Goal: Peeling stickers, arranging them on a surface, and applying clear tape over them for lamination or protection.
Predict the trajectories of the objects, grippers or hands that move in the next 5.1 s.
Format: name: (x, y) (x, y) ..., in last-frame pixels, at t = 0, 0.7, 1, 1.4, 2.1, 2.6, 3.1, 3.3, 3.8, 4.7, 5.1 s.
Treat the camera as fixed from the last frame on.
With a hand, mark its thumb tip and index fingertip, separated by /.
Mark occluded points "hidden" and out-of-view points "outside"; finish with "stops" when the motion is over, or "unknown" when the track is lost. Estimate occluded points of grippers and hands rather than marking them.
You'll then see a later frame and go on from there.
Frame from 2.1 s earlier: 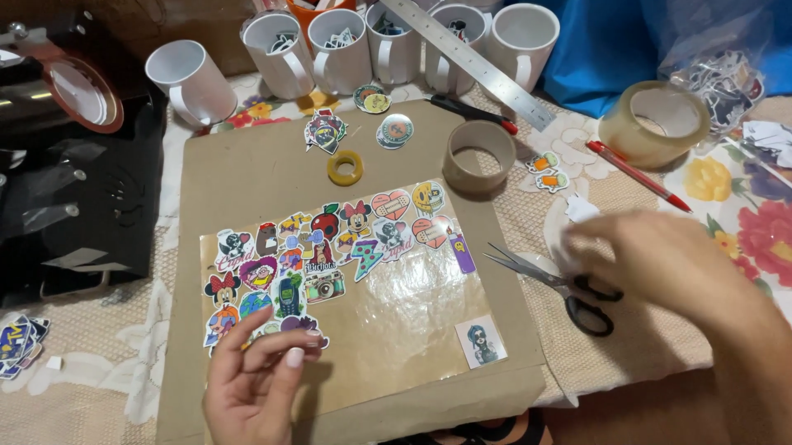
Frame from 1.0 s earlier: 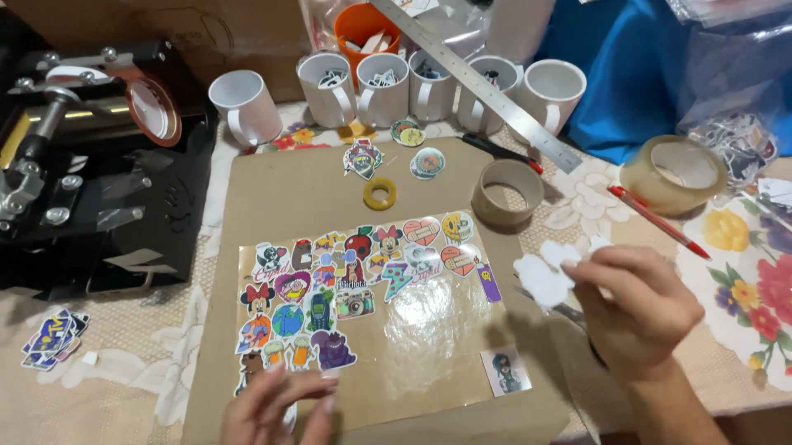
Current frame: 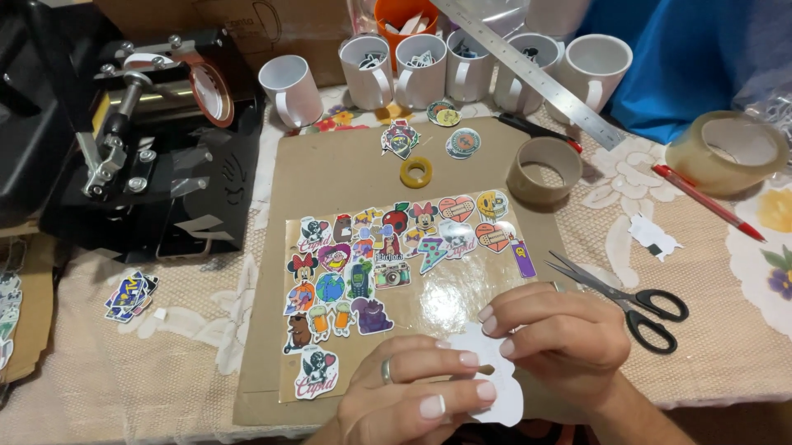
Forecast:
orange beer mugs sticker: (488, 373) (421, 384) (408, 381) (402, 367) (402, 302) (398, 303) (395, 300) stops
left hand: (477, 412)/(451, 398) (413, 414)/(425, 404) (386, 407)/(400, 388) (399, 379)/(329, 343) (406, 362)/(357, 301) (421, 375)/(375, 304) (423, 367)/(374, 290) (422, 366)/(375, 290) (353, 356)/(370, 289) (353, 340)/(307, 280) (360, 319)/(317, 267)
right hand: (505, 347)/(505, 350) (458, 413)/(444, 395) (454, 396)/(440, 390) (421, 370)/(422, 355) (390, 291)/(388, 262) (398, 290)/(388, 263) (416, 322)/(401, 304) (415, 323)/(405, 305) (405, 301)/(386, 291) (491, 322)/(495, 308) (633, 258)/(680, 209)

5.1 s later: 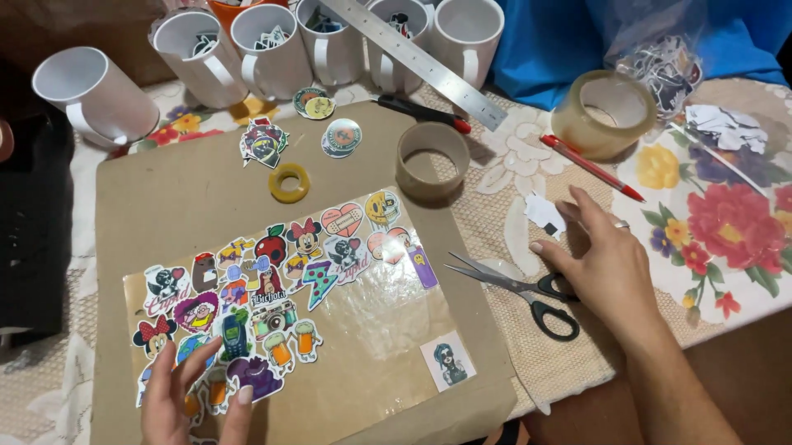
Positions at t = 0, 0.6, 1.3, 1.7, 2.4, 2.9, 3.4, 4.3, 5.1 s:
purple cartoon characters sticker: (544, 215) (526, 239) outside outside outside outside (348, 306) (339, 310) hidden
left hand: (247, 389)/(170, 342) (245, 420)/(200, 370) outside outside outside outside (340, 409)/(317, 373) (386, 409)/(342, 338) (374, 407)/(353, 301)
right hand: (539, 245)/(577, 184) (549, 243)/(583, 190) outside outside outside outside (347, 308)/(350, 277) (348, 317)/(340, 309) (401, 192)/(386, 190)

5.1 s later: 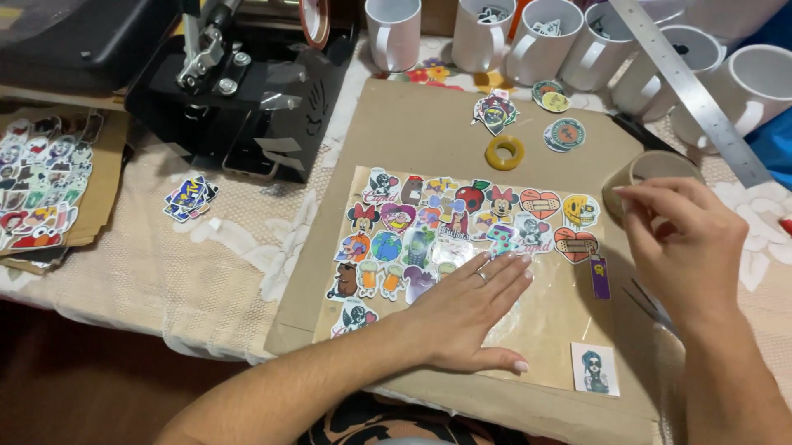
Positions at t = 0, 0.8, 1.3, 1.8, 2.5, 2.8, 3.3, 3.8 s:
left hand: (525, 368)/(530, 274) (523, 313)/(525, 244) (477, 268)/(468, 198) (452, 271)/(441, 208) (440, 251)/(439, 177) (423, 243)/(422, 220) (198, 204)/(207, 190) (201, 212)/(186, 203)
right hand: (636, 202)/(624, 193) outside/(791, 169) (533, 258)/(571, 195) (521, 265)/(553, 205) (525, 220)/(532, 194) (408, 182)/(408, 182) (460, 216)/(453, 213) (629, 265)/(621, 257)

